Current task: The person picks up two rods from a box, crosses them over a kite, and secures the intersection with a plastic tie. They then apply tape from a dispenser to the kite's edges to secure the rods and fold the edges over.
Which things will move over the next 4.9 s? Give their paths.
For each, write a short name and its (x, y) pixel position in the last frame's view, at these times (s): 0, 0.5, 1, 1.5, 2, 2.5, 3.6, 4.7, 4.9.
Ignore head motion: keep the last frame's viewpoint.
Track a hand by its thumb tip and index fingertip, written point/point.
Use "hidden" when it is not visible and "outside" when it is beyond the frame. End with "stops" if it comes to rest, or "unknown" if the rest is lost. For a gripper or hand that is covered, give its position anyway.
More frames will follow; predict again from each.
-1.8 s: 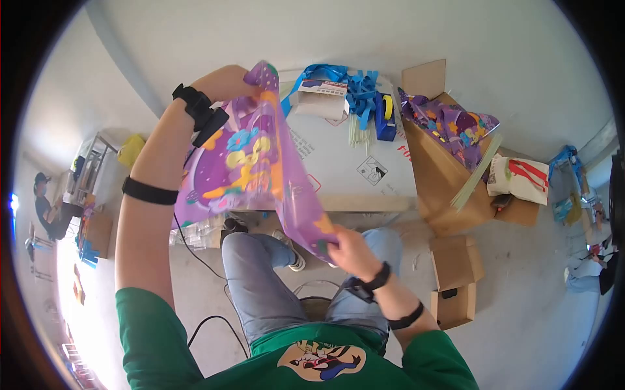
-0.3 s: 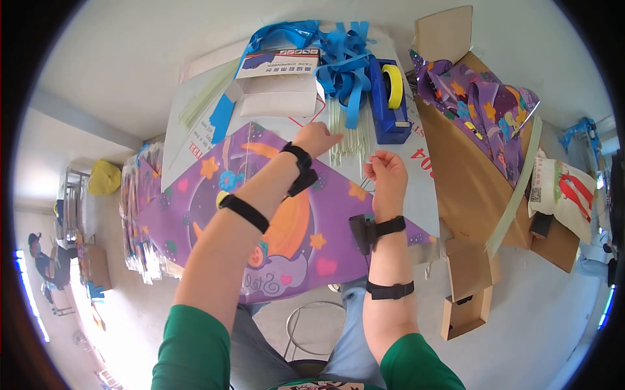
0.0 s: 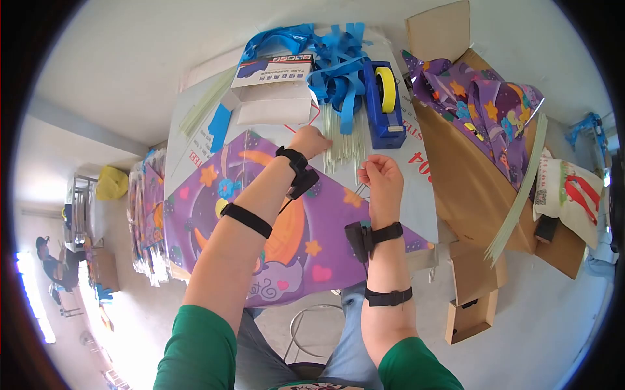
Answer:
thin white rod: (365, 179) (359, 176) (326, 195) (320, 181) (324, 174) (326, 174) (324, 171) (289, 195) (286, 197)
thin white rod: hidden (332, 164) (326, 195) (319, 182) (323, 175) (326, 175) (323, 172) (284, 194) (282, 196)
left hand: (331, 144)/(321, 148) (333, 154)/(330, 162) (298, 211)/(300, 218) (268, 94)/(274, 85) (269, 85)/(272, 73) (271, 80)/(272, 69) (270, 82)/(269, 75) (239, 203)/(244, 198) (234, 209)/(239, 206)
right hand: (371, 163)/(370, 159) (365, 161)/(362, 160) (325, 185)/(323, 190) (318, 181)/(316, 188) (320, 182)/(316, 187) (322, 182)/(318, 186) (319, 179)/(316, 185) (289, 204)/(291, 209) (284, 200)/(287, 207)

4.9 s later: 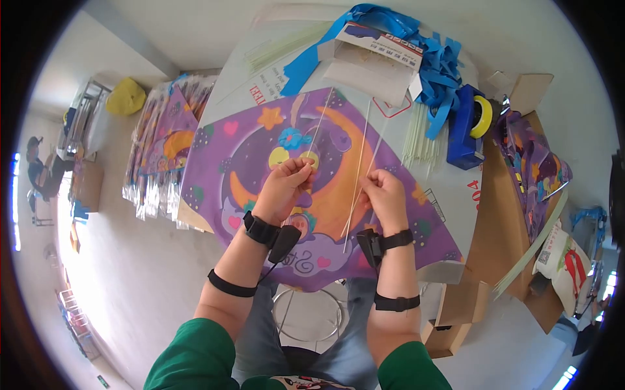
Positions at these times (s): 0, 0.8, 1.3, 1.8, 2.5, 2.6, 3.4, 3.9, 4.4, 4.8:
thin white rod: (367, 175) (387, 162) (387, 164) (390, 165) (390, 168) (391, 168) (393, 170) (390, 168) (394, 170) (395, 177)
right hand: (364, 177)/(364, 185) (394, 160)/(393, 160) (387, 160)/(386, 163) (390, 161)/(390, 163) (386, 162)/(389, 166) (385, 163)/(387, 168) (383, 163)/(386, 168) (383, 161)/(385, 165) (379, 161)/(381, 164) (370, 167)/(370, 168)

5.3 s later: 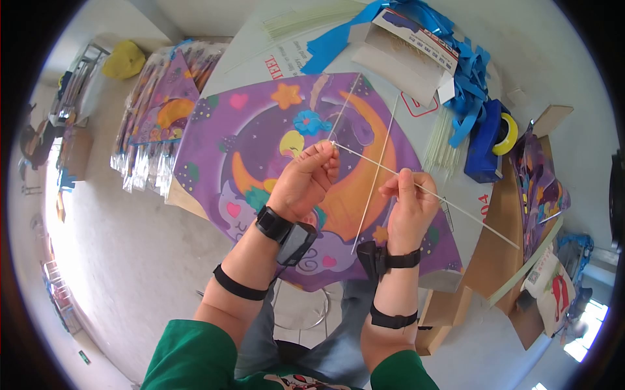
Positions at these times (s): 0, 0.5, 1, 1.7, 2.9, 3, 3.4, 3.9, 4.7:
thin white rod: (428, 191) (405, 186) (372, 154) (259, 135) (266, 127) stops
thin white rod: (377, 172) (377, 172) (377, 172) (380, 166) (363, 166) (360, 165) (412, 155) (428, 179) hidden
small clear plastic connector: (333, 142) (342, 154) (323, 142) (270, 128) (272, 122) stops
left hand: (324, 146)/(328, 147) (335, 155)/(338, 155) (321, 144)/(325, 149) (270, 131)/(274, 130) (312, 138)/(324, 134) (312, 139)/(325, 136) (323, 145)/(330, 141) (330, 147)/(338, 144) (323, 145)/(332, 147)
right hand: (407, 171)/(401, 180) (387, 172)/(386, 173) (438, 171)/(434, 166) (367, 193)/(381, 192) (363, 203)/(366, 205) (364, 202)/(366, 203) (386, 183)/(387, 171) (420, 173)/(422, 170) unknown

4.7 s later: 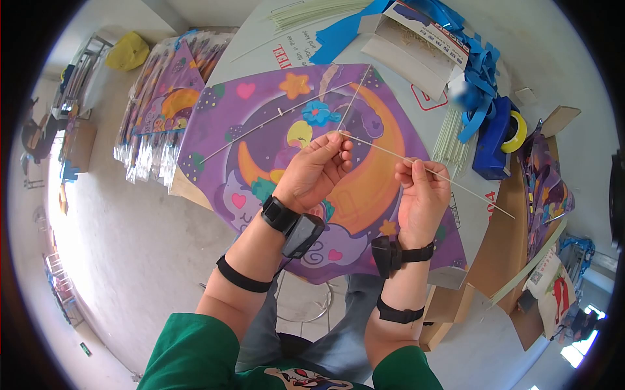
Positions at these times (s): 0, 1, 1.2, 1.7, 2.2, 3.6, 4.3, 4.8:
thin white rod: hidden hidden hidden hidden hidden (434, 177) (390, 178) (400, 192)
small clear plastic connector: (342, 135) (340, 132) (340, 133) (341, 132) (343, 134) (347, 137) (349, 142) (371, 161)
left hand: (333, 136)/(342, 138) (330, 135)/(333, 135) (331, 135)/(334, 135) (331, 135)/(339, 135) (334, 136)/(342, 134) (342, 140)/(346, 141) (343, 141)/(347, 144) (364, 157)/(366, 161)

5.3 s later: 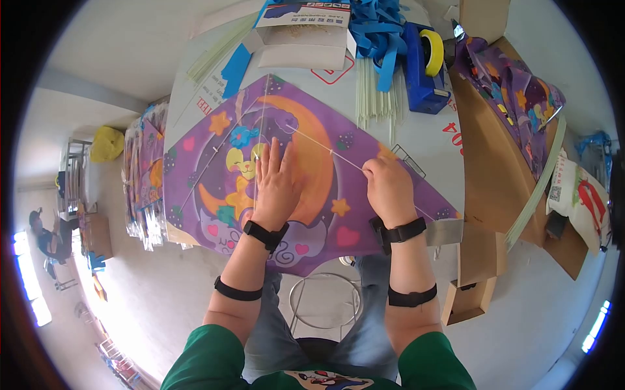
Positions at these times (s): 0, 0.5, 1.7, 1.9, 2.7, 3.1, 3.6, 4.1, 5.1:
thin white rod: (359, 169) (358, 175) (388, 177) (391, 179) (383, 172) (385, 173) (386, 174) (382, 170) (381, 167)
small clear plastic connector: (331, 153) (334, 162) (368, 163) (369, 163) (371, 162) hidden hidden hidden (373, 163)
left hand: (302, 174)/(292, 149) (287, 180)/(275, 148) (368, 165)/(366, 159) (368, 163)/(368, 157) (369, 164)/(371, 156) (370, 163)/(370, 156) (373, 164)/(372, 156) (371, 164)/(371, 159) (350, 160)/(364, 146)
right hand: (369, 172)/(369, 173) (371, 179)/(372, 178) (396, 177)/(396, 176) (396, 175)/(396, 176) (391, 171)/(390, 171) (389, 171)/(387, 172) stops

